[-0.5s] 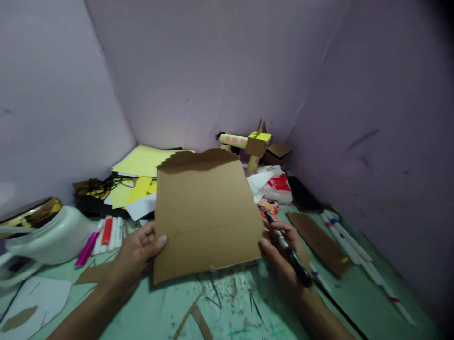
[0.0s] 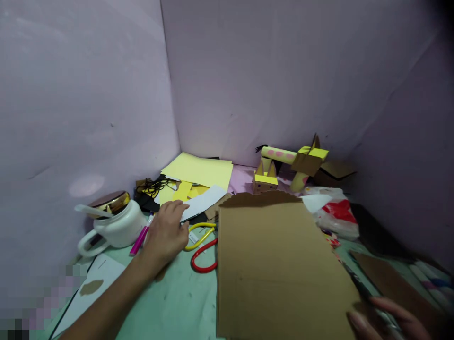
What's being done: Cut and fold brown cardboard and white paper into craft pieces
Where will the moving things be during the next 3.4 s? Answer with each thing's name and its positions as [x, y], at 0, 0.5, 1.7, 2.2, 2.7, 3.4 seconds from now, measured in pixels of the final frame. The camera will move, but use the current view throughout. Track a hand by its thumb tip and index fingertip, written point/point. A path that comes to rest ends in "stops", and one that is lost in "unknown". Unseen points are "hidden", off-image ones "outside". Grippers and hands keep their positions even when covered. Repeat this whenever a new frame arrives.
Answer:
white-and-brown cardboard strip: [201, 203] [213, 191] [336, 321] [283, 320] [276, 324] [260, 322]
left hand: [187, 222]/[191, 209] [189, 208]/[192, 203] [279, 311]/[283, 294] outside outside outside/[247, 318]

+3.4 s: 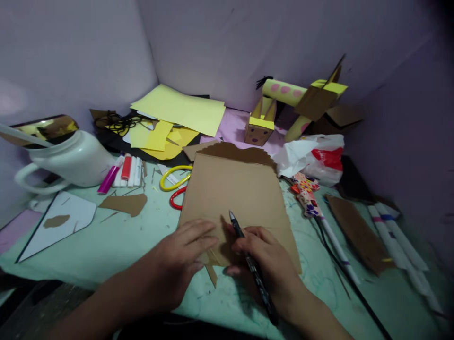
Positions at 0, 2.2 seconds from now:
white-and-brown cardboard strip: [231, 246] [357, 260]
black pen: [253, 266] [329, 271]
left hand: [193, 258]/[220, 241] [219, 257]/[232, 242]
right hand: [228, 266]/[230, 257] [309, 270]/[309, 258]

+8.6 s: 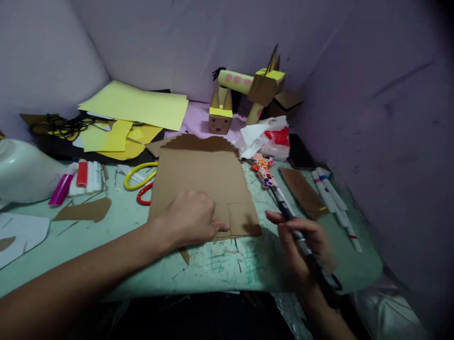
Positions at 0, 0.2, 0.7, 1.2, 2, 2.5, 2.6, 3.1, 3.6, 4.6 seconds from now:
white-and-brown cardboard strip: [221, 218] [221, 217] [222, 226] [218, 227] [220, 225] [219, 226] [219, 227] [217, 224] [219, 223] [220, 223]
black pen: [305, 248] [307, 249] [277, 248] [279, 250] [270, 256] [261, 266] [261, 267] [259, 267] [269, 265] [306, 264]
left hand: [229, 225]/[204, 219] [230, 224]/[202, 220] [224, 225]/[243, 218] [211, 223]/[240, 223] [222, 230]/[240, 224] stops
right hand: [277, 227]/[280, 228] [278, 231]/[281, 230] [260, 232]/[257, 238] [258, 233]/[259, 238] [235, 247]/[230, 242] [228, 250]/[221, 246] [226, 250]/[220, 247] [227, 253]/[221, 247] [239, 248]/[231, 247] [271, 239]/[265, 245]

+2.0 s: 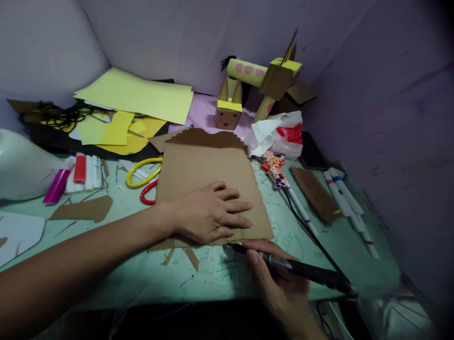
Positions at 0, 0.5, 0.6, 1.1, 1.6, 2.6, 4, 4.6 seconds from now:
white-and-brown cardboard strip: [231, 228] [229, 229] [229, 230] [227, 227] [229, 226] [231, 226] [221, 224] [228, 223]
black pen: [291, 266] [281, 278] [281, 279] [278, 278] [289, 276] [329, 274] [283, 273] [320, 283]
left hand: [233, 234]/[251, 227] [233, 235]/[252, 228] [233, 235]/[252, 229] [234, 234]/[252, 228] [234, 233]/[252, 227] [233, 233]/[253, 228] [217, 229]/[232, 211] [223, 229]/[215, 225]
right hand: [249, 253]/[244, 249] [241, 257]/[234, 253] [240, 257]/[233, 253] [240, 259]/[234, 254] [253, 255]/[245, 254] [288, 246]/[279, 250] [260, 245]/[253, 234] [290, 258]/[287, 232]

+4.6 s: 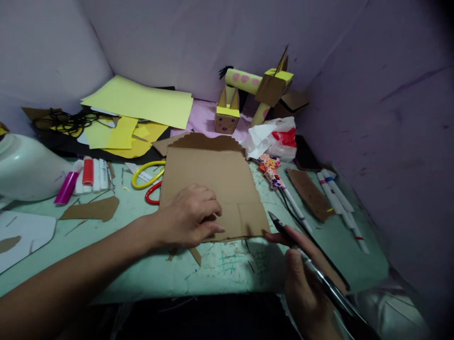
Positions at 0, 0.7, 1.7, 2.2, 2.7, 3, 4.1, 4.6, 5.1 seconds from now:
white-and-brown cardboard strip: [228, 220] [230, 221] [230, 221] [225, 222] [211, 170] [198, 147] [155, 133] [149, 134] [142, 137]
black pen: [312, 271] [269, 268] [285, 264] [330, 253] [325, 250] [317, 252] [314, 196] [324, 207] [332, 205]
left hand: [224, 225]/[217, 222] [221, 231]/[214, 224] [222, 232]/[213, 225] [196, 241]/[222, 214] [193, 189]/[200, 167] [184, 168]/[182, 147] [158, 142]/[151, 135] unknown
right hand: [286, 251]/[283, 227] [235, 254]/[227, 249] [250, 247]/[242, 247] [297, 225]/[293, 213] [299, 223]/[299, 213] [290, 220]/[295, 212] [313, 190]/[302, 182] [326, 200]/[306, 194] [332, 202]/[322, 192]

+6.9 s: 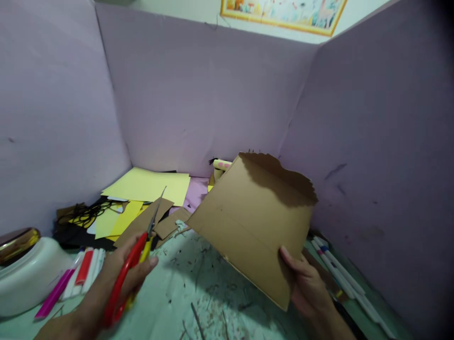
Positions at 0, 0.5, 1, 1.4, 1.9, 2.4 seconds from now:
large brown cardboard sheet: [259, 219] [281, 211] [267, 217] [271, 215] [274, 216] [276, 216]
red-and-yellow scissors: [152, 266] [158, 276] [180, 272] [176, 276] [178, 276] [181, 275]
right hand: [279, 246]/[275, 241] [295, 246]/[288, 240] [284, 249]/[279, 236] [282, 254]/[281, 248] [283, 254]/[282, 248] [285, 256]/[285, 246]

